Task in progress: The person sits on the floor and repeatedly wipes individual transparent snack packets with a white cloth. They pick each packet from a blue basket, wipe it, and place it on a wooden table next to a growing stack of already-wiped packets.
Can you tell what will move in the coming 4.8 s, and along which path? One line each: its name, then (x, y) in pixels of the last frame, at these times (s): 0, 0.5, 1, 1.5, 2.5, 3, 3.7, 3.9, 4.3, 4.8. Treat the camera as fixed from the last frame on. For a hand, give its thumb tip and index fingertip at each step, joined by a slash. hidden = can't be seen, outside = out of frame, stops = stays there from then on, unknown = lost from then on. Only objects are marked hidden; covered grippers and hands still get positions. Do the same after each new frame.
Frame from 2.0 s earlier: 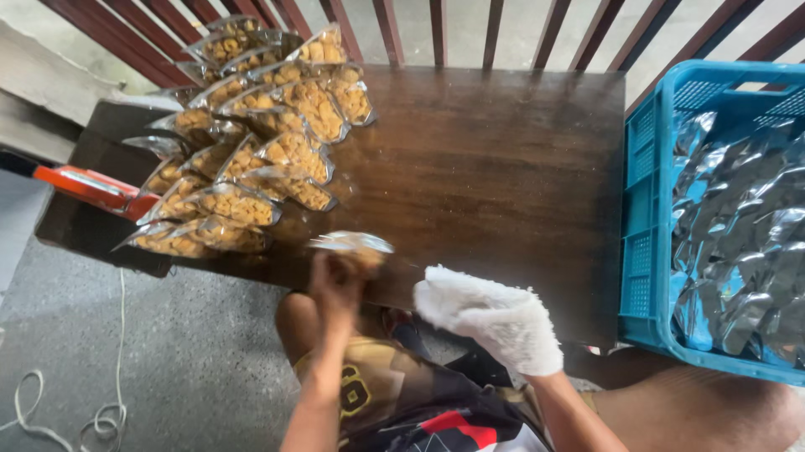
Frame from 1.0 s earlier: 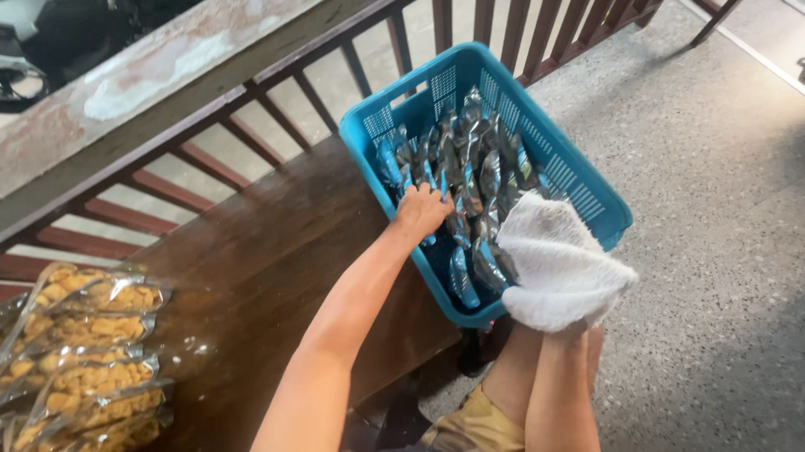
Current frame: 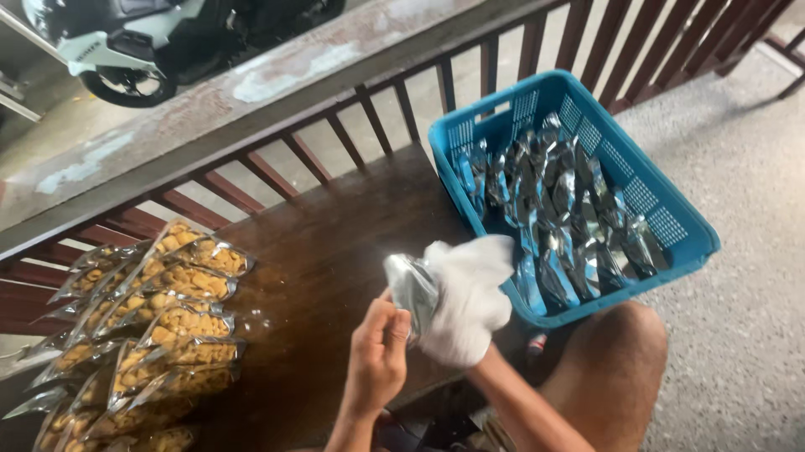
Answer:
white cloth: (465, 299) (442, 323) (423, 329) (434, 332) (410, 342) (429, 335) (428, 337) (430, 332) (422, 337) (377, 365)
clear and foil snack packet: (410, 291) (373, 311) (369, 361) (365, 343) (343, 347) (355, 341) (357, 349) (345, 355) (330, 360) (281, 388)
left hand: (406, 305)/(408, 315) (342, 337)/(336, 290) (383, 363)/(367, 329) (391, 338)/(372, 324) (375, 322)/(375, 326) (381, 329)/(377, 329) (385, 333)/(381, 334) (381, 336)/(380, 334) (365, 341)/(365, 340) (328, 377)/(306, 375)
right hand: (409, 284)/(401, 266) (396, 331)/(389, 322) (394, 333)/(388, 327) (396, 329)/(385, 318) (381, 352)/(375, 331) (407, 344)/(403, 331) (405, 344)/(400, 327) (406, 347)/(403, 330) (401, 353)/(397, 338) (364, 381)/(362, 367)

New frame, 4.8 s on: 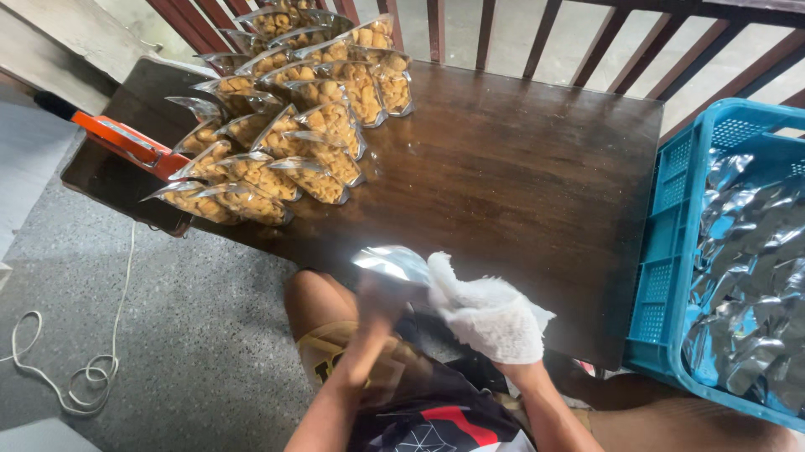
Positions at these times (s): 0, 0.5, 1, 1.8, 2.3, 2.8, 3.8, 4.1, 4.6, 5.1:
white cloth: (491, 314) (764, 361) outside (718, 317) (671, 321) (620, 329) (574, 318) (571, 323) (548, 327) (556, 312)
clear and foil snack packet: (392, 271) (293, 205) stops
clear and foil snack packet: hidden hidden (741, 349) outside (660, 303) (587, 289) (528, 309) (518, 285) (484, 280) (487, 273)
left hand: (419, 284)/(403, 269) (335, 210)/(314, 207) (691, 342)/(709, 345) (669, 304)/(695, 284) (553, 295)/(572, 264) (504, 289)/(515, 255) (521, 315)/(528, 275) (517, 269)/(496, 247) (500, 269)/(502, 273) (514, 287)/(509, 273)
right hand: (470, 319)/(473, 304) (789, 337)/(799, 326) outside (659, 293)/(705, 258) (630, 262)/(620, 250) (550, 305)/(564, 273) (538, 288)/(530, 274) (540, 305)/(532, 267) (510, 313)/(511, 262) (524, 301)/(520, 275)

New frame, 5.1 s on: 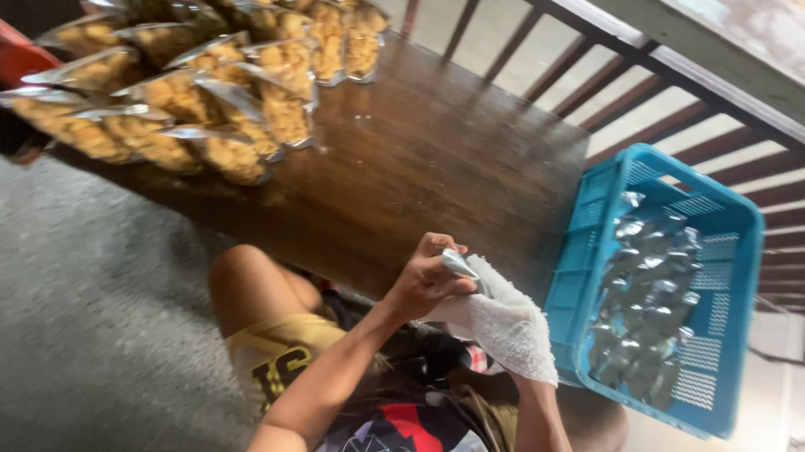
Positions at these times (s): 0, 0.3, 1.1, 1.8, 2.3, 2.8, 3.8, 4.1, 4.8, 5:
white cloth: (506, 320) (508, 323) (496, 310) (490, 320) (735, 374) outside (615, 358) (585, 352) (525, 363) (551, 360)
clear and foil snack packet: (458, 276) (454, 277) (432, 280) (193, 201) (207, 179) stops
clear and foil snack packet: hidden hidden hidden hidden hidden (607, 346) (586, 319) (543, 310) (507, 323) (500, 303)
left hand: (471, 291)/(468, 275) (471, 295)/(468, 277) (431, 304)/(416, 254) (222, 209)/(190, 191) (348, 232)/(339, 245) (603, 345)/(605, 349) (583, 337)/(585, 318) (522, 319)/(533, 308) (534, 334)/(523, 283) (503, 312)/(489, 277)
right hand: (478, 306)/(476, 279) (484, 302)/(483, 286) (475, 312)/(475, 301) (469, 303)/(470, 279) (722, 325)/(737, 309) outside (581, 319)/(589, 307) (553, 314)/(557, 305) (499, 355)/(495, 350) (536, 328)/(533, 325)

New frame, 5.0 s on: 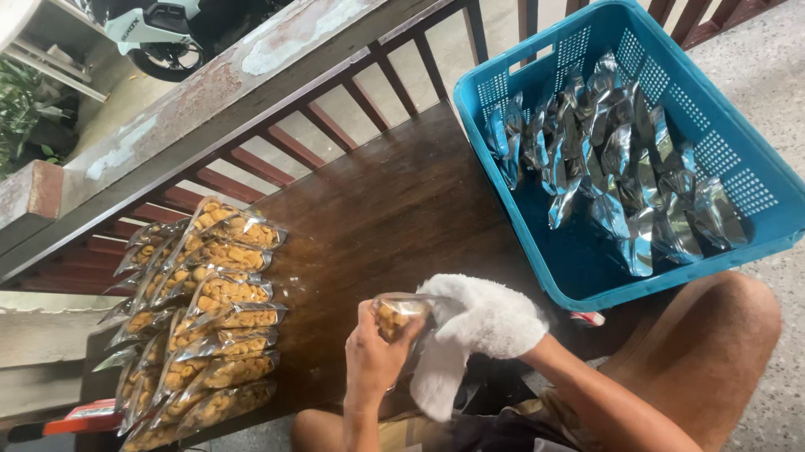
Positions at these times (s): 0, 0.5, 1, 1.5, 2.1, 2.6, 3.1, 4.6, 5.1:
white cloth: (475, 326) (468, 302) (485, 296) (482, 305) (479, 299) (490, 307) (485, 299) (717, 241) (534, 253)
clear and foil snack packet: (402, 324) (425, 328) (419, 292) (413, 291) (422, 307) (430, 320) (310, 268) (250, 246) (250, 246)
clear and foil snack packet: hidden hidden hidden hidden hidden hidden hidden (568, 202) (462, 278)
left hand: (420, 322)/(391, 309) (444, 332)/(422, 304) (409, 291)/(404, 299) (417, 287)/(421, 292) (439, 308)/(439, 297) (437, 331)/(398, 301) (334, 271)/(300, 265) (552, 188)/(547, 190) (447, 301)/(451, 306)
right hand: (434, 318)/(439, 315) (434, 301)/(436, 297) (455, 276)/(458, 291) (440, 313)/(426, 269) (444, 312)/(456, 301) (468, 313)/(452, 291) (471, 312)/(463, 297) (653, 189)/(667, 163) (458, 249)/(474, 214)

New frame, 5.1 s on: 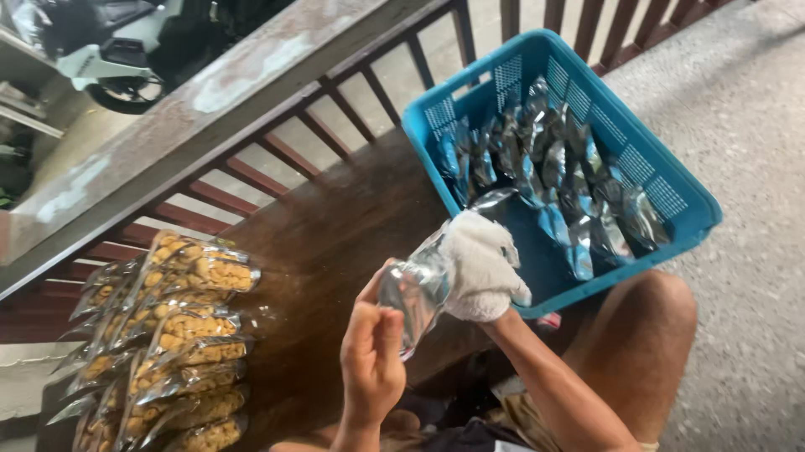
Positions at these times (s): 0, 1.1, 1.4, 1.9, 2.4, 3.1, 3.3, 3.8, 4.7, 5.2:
white cloth: (482, 266) (430, 331) (446, 330) (460, 319) (452, 320) (441, 328) (417, 340) (423, 329) stops
clear and foil snack packet: (415, 293) (352, 351) (361, 383) (380, 328) (382, 337) (334, 342) (306, 360) (298, 365) (305, 372) (303, 378)
left hand: (399, 314)/(404, 319) (390, 355)/(372, 331) (399, 356)/(385, 333) (391, 329)/(391, 314) (387, 310)/(386, 301) (376, 320)/(381, 323) (375, 319)/(379, 327) (368, 326)/(369, 326) (377, 322)/(376, 323) (381, 325)/(379, 326)
right hand: (413, 265)/(427, 233) (403, 346)/(405, 328) (406, 346)/(409, 335) (427, 317)/(428, 323) (430, 326)/(425, 310) (424, 341)/(421, 336) (401, 355)/(393, 357) (407, 339)/(405, 333) (415, 327)/(407, 323) (408, 324)/(405, 319)

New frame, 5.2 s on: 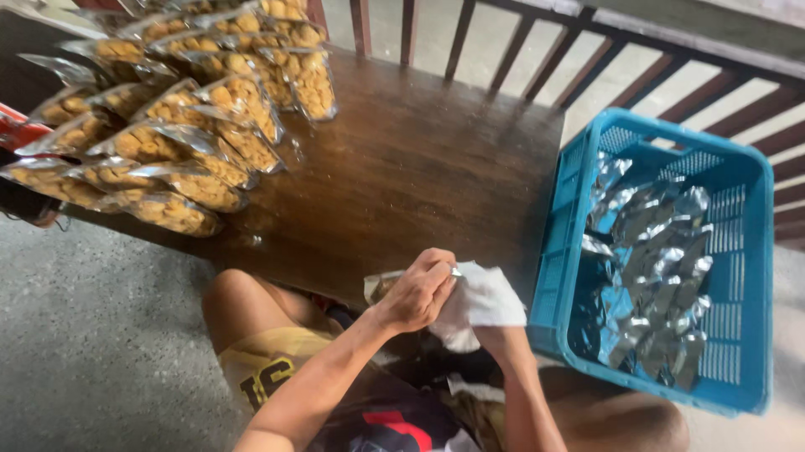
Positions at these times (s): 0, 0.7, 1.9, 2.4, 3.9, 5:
white cloth: (481, 303) (505, 292) (676, 358) (780, 400) (510, 309) (505, 325)
clear and foil snack packet: (413, 284) (444, 283) (291, 105) (297, 109) stops
clear and foil snack packet: (599, 249) (599, 249) (599, 249) (608, 245) (467, 295) (435, 306)
left hand: (455, 272)/(450, 271) (451, 313)/(443, 263) (315, 129)/(315, 131) (586, 250)/(586, 249) (457, 310)/(474, 291) (444, 327)/(431, 292)
right hand: (463, 285)/(462, 278) (476, 294)/(477, 286) (660, 329)/(664, 297) (711, 346)/(713, 316) (462, 284)/(502, 246) (454, 300)/(455, 282)

